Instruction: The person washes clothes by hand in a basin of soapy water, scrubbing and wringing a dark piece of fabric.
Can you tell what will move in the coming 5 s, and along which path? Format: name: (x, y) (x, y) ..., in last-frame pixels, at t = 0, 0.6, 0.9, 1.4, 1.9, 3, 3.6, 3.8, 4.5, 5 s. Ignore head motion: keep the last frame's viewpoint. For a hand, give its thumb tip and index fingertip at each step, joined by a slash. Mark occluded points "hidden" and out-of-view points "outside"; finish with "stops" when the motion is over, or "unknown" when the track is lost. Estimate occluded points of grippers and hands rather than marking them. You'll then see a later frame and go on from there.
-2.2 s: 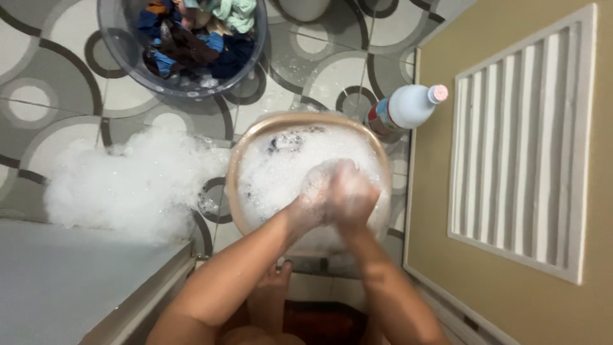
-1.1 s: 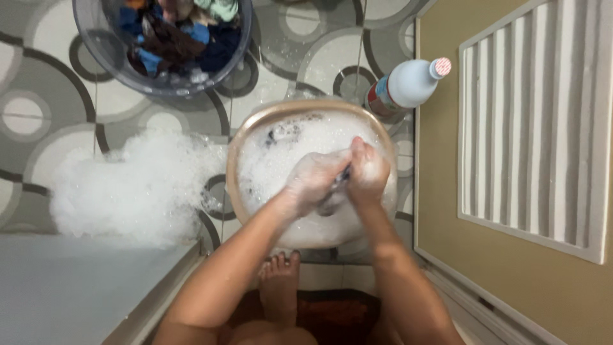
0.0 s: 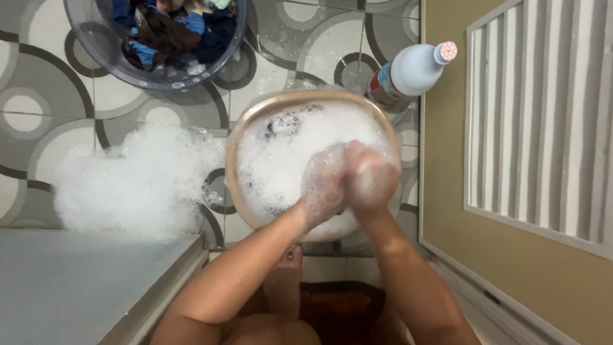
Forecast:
dark navy cloth: (343, 187) (350, 165) (344, 169) (329, 196) (344, 174) (317, 188) (332, 161) (342, 164) (344, 151) (323, 166)
left hand: (357, 162)/(357, 162) (346, 166)/(352, 163) (324, 147)/(329, 151) (344, 173)/(348, 157) (348, 164)/(345, 165) (328, 160)/(337, 156) (237, 148)/(239, 147) (291, 179)/(287, 143) (301, 131)/(325, 133) (333, 153)/(345, 161)
right hand: (355, 152)/(357, 156) (370, 127)/(359, 144) (351, 169)/(370, 150) (332, 175)/(344, 147) (358, 148)/(355, 143) (336, 133)/(337, 139) (456, 155)/(430, 151) (418, 162)/(390, 156) (390, 127)/(387, 107) (338, 133)/(353, 123)

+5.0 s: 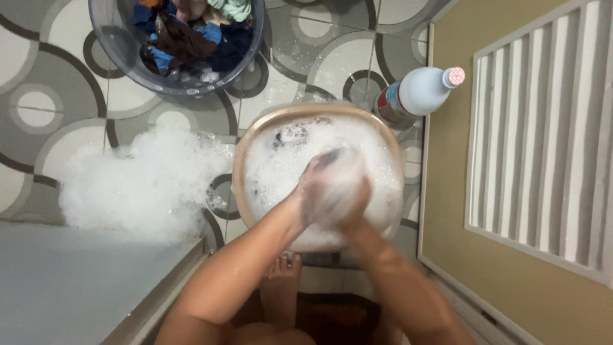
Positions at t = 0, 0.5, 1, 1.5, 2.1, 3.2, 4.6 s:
dark navy cloth: (332, 168) (327, 185) (340, 178) (329, 167) (334, 161) (338, 165) (349, 173)
left hand: (342, 155)/(354, 164) (333, 148)/(349, 153) (344, 162)/(347, 164) (325, 140)/(343, 146) (321, 129)/(342, 136) (344, 162)/(353, 166) (354, 192)/(342, 185)
right hand: (350, 135)/(365, 126) (343, 161)/(345, 150) (366, 136)/(362, 137) (340, 160)/(335, 154) (382, 133)/(377, 127) (360, 152)/(354, 149) (353, 147)/(345, 155)

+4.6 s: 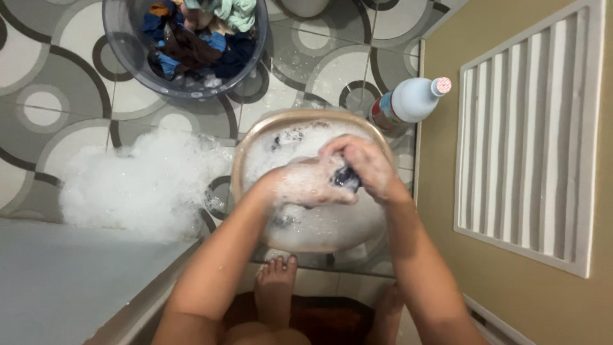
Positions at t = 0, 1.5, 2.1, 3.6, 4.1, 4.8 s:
dark navy cloth: (346, 177) (346, 176) (363, 159) (358, 173) (377, 185) (347, 164)
left hand: (351, 196)/(340, 189) (337, 178)/(326, 171) (335, 140)/(350, 154) (332, 174)/(327, 173) (312, 162)/(312, 171) (312, 156)/(318, 138)
right hand: (351, 152)/(343, 161) (353, 196)/(356, 193) (405, 146)/(375, 146) (396, 160)/(389, 161) (456, 185)/(437, 154) (403, 168)/(373, 157)

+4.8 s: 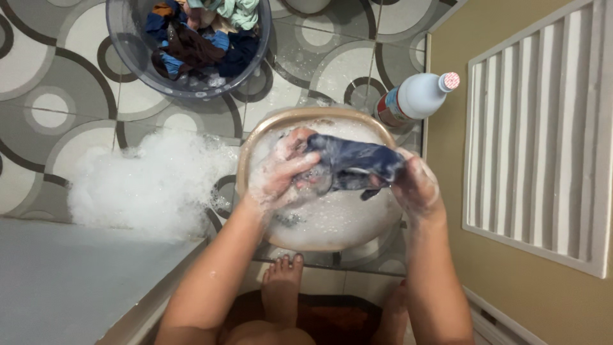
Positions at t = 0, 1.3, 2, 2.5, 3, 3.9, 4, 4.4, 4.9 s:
dark navy cloth: (352, 163) (332, 194) (348, 177) (352, 157) (323, 177) (325, 182) (325, 182) (319, 176) (307, 159)
left hand: (316, 155)/(322, 137) (344, 151)/(344, 174) (347, 175)/(338, 164) (327, 136)/(343, 144) (339, 164)/(346, 174) (315, 172)/(311, 175) (317, 160)/(318, 165) (323, 149)/(336, 155) (286, 135)/(294, 138)
right hand: (409, 165)/(378, 155) (368, 161)/(359, 167) (350, 161)/(353, 168) (381, 138)/(370, 129) (314, 178)/(315, 161) (320, 175)/(323, 170) (333, 156)/(331, 156) (322, 178)/(314, 176) (375, 171)/(384, 153)

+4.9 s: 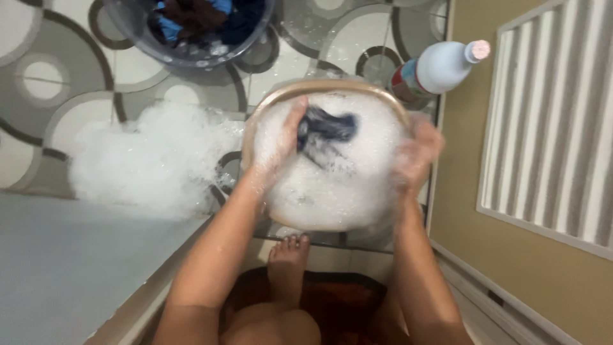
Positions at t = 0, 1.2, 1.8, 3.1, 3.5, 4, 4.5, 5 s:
dark navy cloth: (324, 132) (286, 60) (271, 91) (347, 162) (328, 181) (331, 162) (344, 165) (364, 171)
left hand: (304, 105)/(311, 110) (269, 22)/(287, 42) (258, 58)/(275, 67) (323, 113)/(332, 111) (340, 144)/(352, 150) (330, 159)/(321, 144) (315, 171)/(313, 157) (354, 171)/(351, 170)
right hand: (394, 148)/(405, 129) (249, 142)/(254, 121) (290, 156)/(297, 142) (403, 162)/(398, 151) (339, 145)/(341, 142) (342, 144)/(346, 141) (335, 162)/(335, 156) (377, 179)/(387, 179)

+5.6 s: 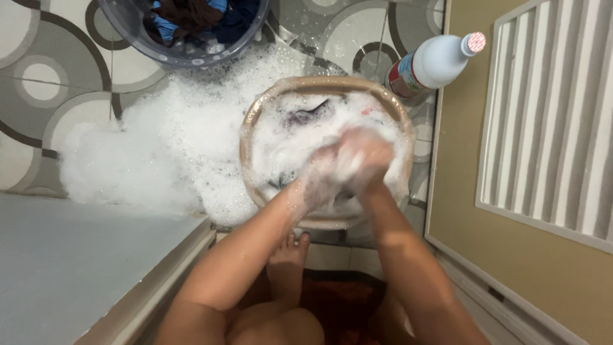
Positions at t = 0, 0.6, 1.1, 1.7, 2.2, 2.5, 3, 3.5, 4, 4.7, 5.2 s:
dark navy cloth: (343, 187) (339, 163) (357, 145) (344, 150) (375, 164) (338, 161) (343, 152) (346, 171) (350, 149) (350, 166) (358, 168)
left hand: (343, 139)/(352, 146) (350, 176)/(349, 159) (311, 111)/(332, 123) (347, 141)/(359, 149) (345, 143)/(358, 148) (334, 145)/(336, 145) (327, 132)/(334, 137) (346, 136)/(361, 149) (339, 115)/(367, 131) (359, 154)/(364, 160) (370, 148)/(364, 130)
right hand: (347, 131)/(349, 138) (340, 151)/(349, 165) (433, 131)/(410, 123) (349, 133)/(353, 140) (352, 130)/(353, 142) (344, 144)/(349, 139) (374, 137)/(371, 131) (356, 120)/(365, 112) (392, 145)/(363, 135) (365, 127)/(365, 131) (367, 136)/(355, 127)

